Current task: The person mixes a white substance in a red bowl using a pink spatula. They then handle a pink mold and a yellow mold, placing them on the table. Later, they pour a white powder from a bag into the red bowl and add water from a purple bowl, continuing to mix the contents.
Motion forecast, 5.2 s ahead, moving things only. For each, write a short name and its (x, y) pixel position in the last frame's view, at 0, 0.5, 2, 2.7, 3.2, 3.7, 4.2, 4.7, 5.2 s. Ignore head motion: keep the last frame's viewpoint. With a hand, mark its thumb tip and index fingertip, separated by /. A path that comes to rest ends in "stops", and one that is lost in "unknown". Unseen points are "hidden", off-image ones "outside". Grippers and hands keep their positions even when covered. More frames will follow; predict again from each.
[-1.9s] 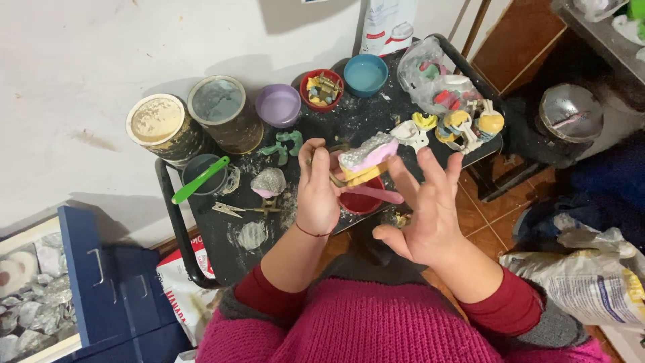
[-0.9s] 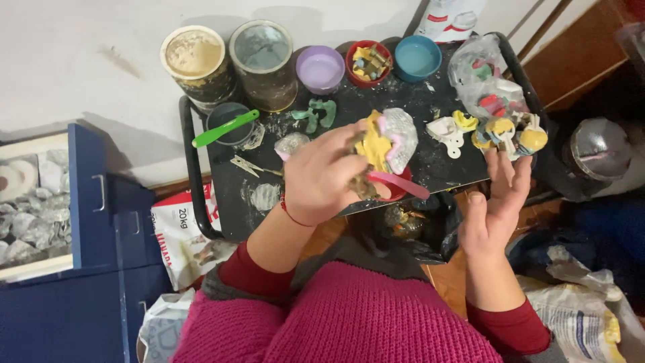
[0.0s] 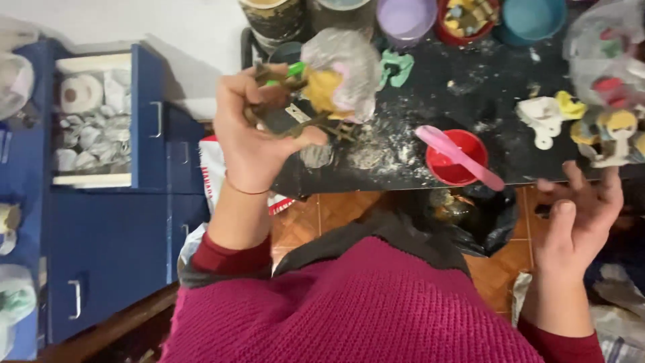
metal articulator with yellow and pink dental mold: (328, 89) (299, 152) (313, 149) stops
red mixing bowl: (457, 158) (457, 158) (457, 158) (457, 158) (478, 150) (474, 152) (479, 155) (476, 151) (472, 156)
pink spatula: (459, 156) (459, 156) (479, 157) (496, 160) (466, 176) (483, 178) (475, 188) (474, 161) (487, 192)
left hand: (324, 144)/(261, 99) (302, 178)/(269, 163) (457, 185)/(504, 119) (448, 182)/(455, 99) (471, 171)/(493, 112) (462, 188)/(495, 116) (471, 171)/(497, 115) (468, 185)/(498, 118) (469, 174)/(494, 117)
right hand: (564, 205)/(611, 175) (452, 195)/(470, 168) (496, 190)/(505, 170) (503, 195)/(507, 178) (478, 222)/(484, 185) (496, 205)/(484, 209) (495, 204)/(491, 224) (487, 191)/(492, 163) (509, 234)/(508, 203)

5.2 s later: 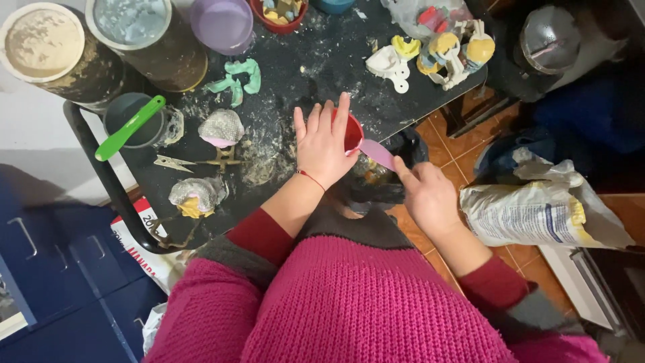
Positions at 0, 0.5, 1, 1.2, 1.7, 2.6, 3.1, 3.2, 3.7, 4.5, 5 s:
red mixing bowl: (349, 132) (330, 133) (339, 148) (358, 151) (396, 160) (490, 148) (516, 138) (522, 136) (577, 123) (515, 92) (480, 116)
pink spatula: (380, 155) (371, 100) (365, 117) (375, 122) (425, 151) (501, 163) (523, 154) (522, 153) (518, 147) (489, 158) (504, 150)
left hand: (356, 148)/(343, 93) (318, 167)/(291, 117) (298, 120)/(334, 116) (327, 120)/(356, 119) (395, 134)/(406, 124) (498, 139)/(511, 119) (527, 132)/(541, 108) (534, 129)/(547, 103) (576, 116)/(595, 78) (514, 78)/(513, 51) (483, 78)/(498, 89)
right hand: (410, 185)/(395, 160) (374, 126)/(366, 133) (383, 150)/(379, 127) (396, 160)/(392, 136) (461, 171)/(442, 144) (521, 209)/(527, 170) (541, 188)/(546, 159) (544, 196)/(545, 166) (513, 179)/(517, 159) (501, 189)/(502, 169) (520, 191)/(528, 162)

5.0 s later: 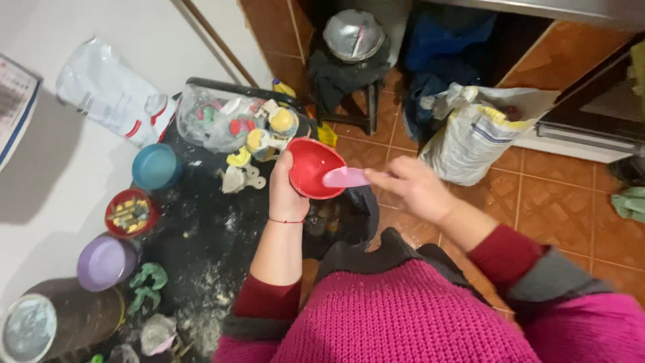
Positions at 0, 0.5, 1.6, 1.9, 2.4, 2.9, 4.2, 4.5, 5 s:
red mixing bowl: (314, 168) (300, 174) (266, 238) (279, 230) (303, 225) (295, 214) (269, 221) (244, 227) (238, 267)
pink spatula: (349, 177) (334, 170) (318, 218) (333, 220) (355, 218) (330, 205) (311, 238) (351, 194) (329, 202)
left hand: (285, 153)/(308, 143) (305, 168)/(295, 143) (248, 233)/(261, 212) (256, 220)/(273, 206) (287, 212)/(293, 198) (302, 204)/(288, 184) (275, 219)/(256, 195) (223, 226)/(223, 205) (222, 265)/(228, 242)
right hand: (392, 190)/(367, 176) (353, 180)/(350, 167) (339, 224)/(324, 216) (364, 220)/(346, 214) (371, 220)/(373, 228) (351, 217)/(345, 209) (333, 250)/(322, 243) (361, 215)/(351, 204) (342, 223)/(340, 222)

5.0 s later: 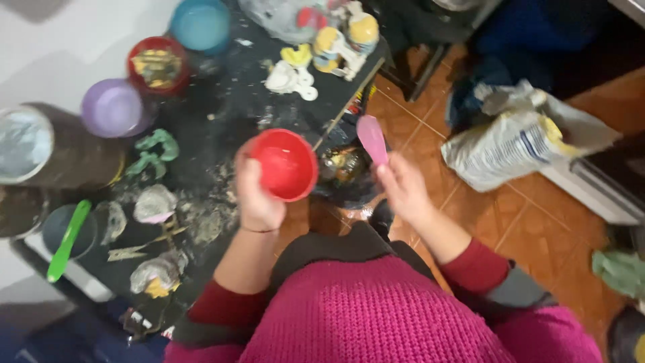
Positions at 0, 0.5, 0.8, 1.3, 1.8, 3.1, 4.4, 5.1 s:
red mixing bowl: (282, 165) (328, 172) (314, 180) (282, 148) (289, 125) (293, 132) stops
pink spatula: (374, 143) (381, 147) (385, 121) (408, 131) (427, 151) (272, 138) (286, 130) (286, 130)
left hand: (252, 161)/(262, 140) (315, 192)/(307, 163) (302, 200)/(296, 172) (276, 175)/(261, 155) (271, 157)/(259, 143) (292, 233)/(283, 222) (335, 187)/(331, 183) (374, 175)/(368, 165)
right hand: (379, 169)/(375, 168) (381, 160)/(370, 163) (387, 145)/(377, 148) (409, 152)/(414, 150) (436, 171)/(443, 170) (299, 136)/(291, 124) unknown

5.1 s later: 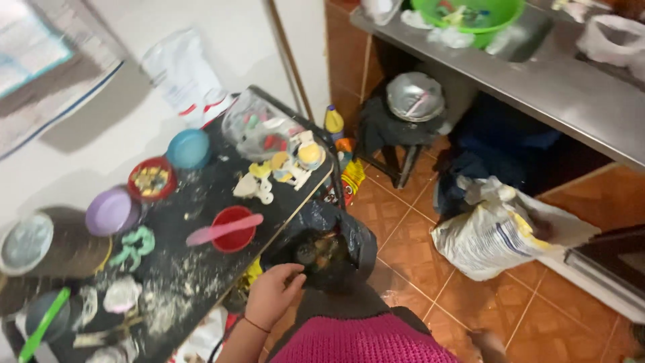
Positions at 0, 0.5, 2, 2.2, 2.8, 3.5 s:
left hand: (302, 279)/(300, 269) (293, 282)/(292, 271) (413, 231)/(401, 225) (417, 229)/(406, 225) (341, 268)/(333, 265) (318, 302)/(308, 299)
right hand: (463, 327)/(469, 332) outside unknown

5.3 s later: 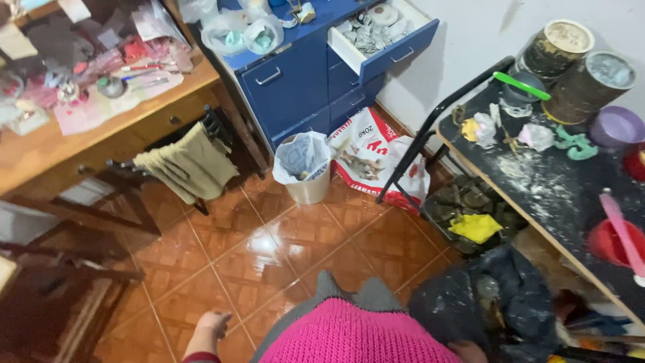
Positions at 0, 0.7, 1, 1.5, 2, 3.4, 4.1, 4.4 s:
crumpled foil piece: hidden hidden hidden hidden (374, 32) (401, 56) (331, 72) (334, 66)
left hand: (237, 312)/(233, 322) (263, 217)/(260, 225) (300, 137)/(296, 139) (381, 42)/(378, 38) (375, 38)/(371, 34) (396, 44)/(400, 50) (328, 59)/(326, 67) (334, 69)/(335, 73)
right hand: (444, 339)/(453, 340) (414, 207)/(413, 201) (389, 102)/(387, 99) (424, 86)/(424, 86) (428, 84)/(428, 85) (413, 53)/(405, 58) (338, 70)/(336, 75) (346, 67)/(344, 70)

